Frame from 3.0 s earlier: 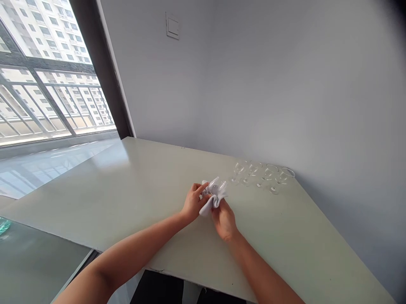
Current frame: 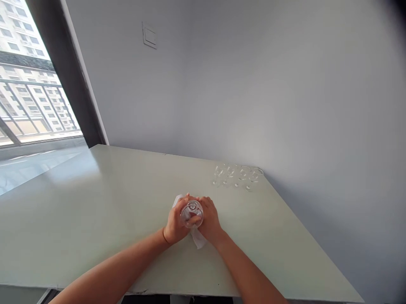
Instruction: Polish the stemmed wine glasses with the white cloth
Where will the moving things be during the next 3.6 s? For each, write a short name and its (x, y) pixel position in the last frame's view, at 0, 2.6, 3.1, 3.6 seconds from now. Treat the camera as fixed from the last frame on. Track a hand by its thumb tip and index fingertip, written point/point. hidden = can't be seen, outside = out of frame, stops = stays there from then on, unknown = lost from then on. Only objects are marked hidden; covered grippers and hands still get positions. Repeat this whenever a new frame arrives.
white cloth: (197, 235) hidden hidden (199, 244)
stemmed wine glass: (193, 212) hidden hidden (212, 183)

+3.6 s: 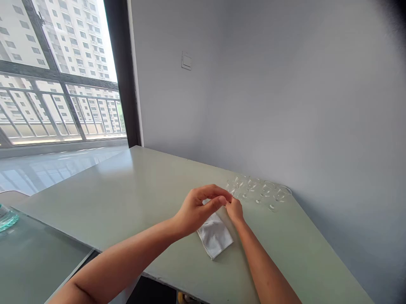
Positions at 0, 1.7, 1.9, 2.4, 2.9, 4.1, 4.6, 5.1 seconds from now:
white cloth: (214, 236) (199, 207) (214, 228) stops
stemmed wine glass: (231, 191) (149, 162) stops
stemmed wine glass: (239, 187) (239, 187) (239, 187) (239, 187) (238, 186) (156, 169) (149, 167) (143, 167)
stemmed wine glass: (250, 187) (250, 187) (250, 187) (250, 187) (250, 187) (250, 187) (250, 187) (242, 185)
left hand: (225, 199)/(233, 201) (152, 165)/(148, 165) (164, 175)/(158, 172) (198, 198)/(200, 192) (196, 196)/(199, 192) (160, 174)/(160, 173) (150, 174)/(148, 171) (168, 177)/(169, 173)
right hand: (226, 196)/(228, 194) (201, 232)/(196, 222) (201, 232)/(196, 221) (201, 231)/(196, 222) (234, 192)/(238, 188) (204, 204)/(200, 200) (237, 200)/(239, 196) (231, 187)/(231, 187)

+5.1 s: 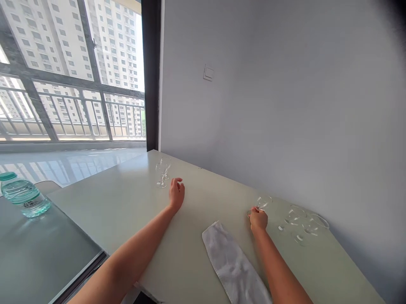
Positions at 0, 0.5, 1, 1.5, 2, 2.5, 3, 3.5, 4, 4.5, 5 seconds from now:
stemmed wine glass: (262, 205) (198, 191) (171, 187) (162, 181) (148, 179) stops
stemmed wine glass: (290, 219) (290, 219) (290, 219) (290, 219) (293, 218) (258, 209) (204, 201) (182, 201) (155, 190) (142, 185) (139, 183)
left hand: (180, 186)/(182, 182) (202, 199)/(201, 196) (175, 187)/(174, 186) (165, 185)/(164, 185) (151, 186)/(151, 185) (151, 186)/(148, 182) (198, 214)/(198, 207) (185, 206)/(184, 205) (160, 191)/(160, 190) (147, 190)/(145, 189) (144, 190)/(142, 186)
right hand: (248, 206)/(248, 206) (198, 201)/(195, 198) (229, 218)/(227, 214) (276, 242)/(277, 239) (276, 222)/(284, 221) (248, 214)/(250, 212) (199, 209)/(198, 206) (203, 219)/(199, 214) (274, 242)/(271, 239) (307, 246)/(317, 247) (290, 232)/(294, 230)

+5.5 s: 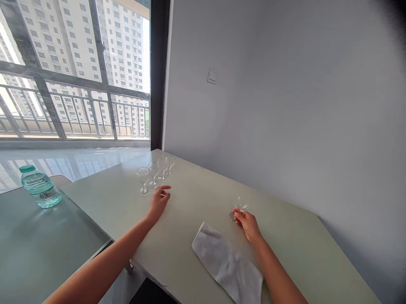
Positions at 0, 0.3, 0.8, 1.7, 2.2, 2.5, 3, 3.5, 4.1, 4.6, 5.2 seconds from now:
white cloth: (227, 264) (227, 264) (209, 263) (203, 255) (214, 202) (260, 207) (349, 287) (251, 261) (210, 235) (222, 224) (252, 220)
stemmed wine glass: (239, 209) (200, 200) (157, 201) (134, 188) (134, 188) (134, 188) (134, 188) (134, 188) (134, 188) (141, 197) (214, 204)
left hand: (168, 195)/(169, 188) (201, 210)/(201, 205) (163, 202)/(162, 203) (131, 199)/(126, 190) (183, 227)/(187, 221) (184, 226)/(187, 223) (183, 227)/(187, 223) (182, 228)/(188, 220) (143, 196)/(124, 190) (151, 195)/(143, 190) (215, 208)/(215, 195)
right hand: (235, 213)/(234, 210) (198, 208)/(197, 201) (214, 239)/(206, 238) (204, 279)/(191, 260) (201, 207)/(200, 198) (252, 208)/(252, 201) (332, 280)/(337, 272) (246, 281)/(241, 257) (204, 238)/(198, 227) (226, 217)/(222, 217) (250, 218)/(246, 218)

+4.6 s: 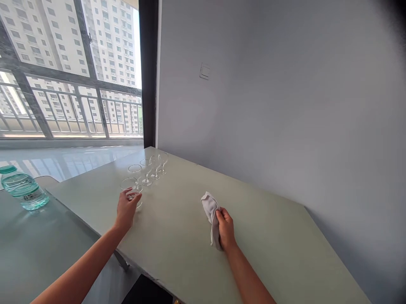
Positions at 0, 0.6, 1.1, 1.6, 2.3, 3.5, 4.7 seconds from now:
white cloth: (212, 217) (234, 213) (204, 232) (218, 239) (218, 239) (233, 231) (209, 237)
stemmed wine glass: (133, 194) (206, 199) (206, 201) (208, 209) (209, 211) (215, 217) (209, 203)
left hand: (144, 193)/(135, 187) (208, 203)/(208, 190) (205, 209)/(214, 199) (213, 219)/(214, 207) (213, 217)/(212, 215) (217, 225)/(219, 215) (215, 207)/(209, 195)
right hand: (218, 211)/(215, 211) (240, 210)/(237, 211) (209, 218)/(208, 210) (220, 224)/(217, 220) (223, 220)/(219, 217) (234, 208)/(226, 211) (215, 216)/(212, 210)

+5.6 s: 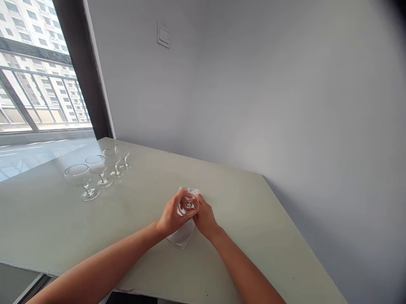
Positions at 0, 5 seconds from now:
white cloth: (184, 226) (183, 218)
stemmed wine glass: (188, 204) (254, 185)
left hand: (192, 210)/(187, 191) (97, 183)/(75, 179)
right hand: (192, 206)/(187, 202) (214, 191)/(213, 191)

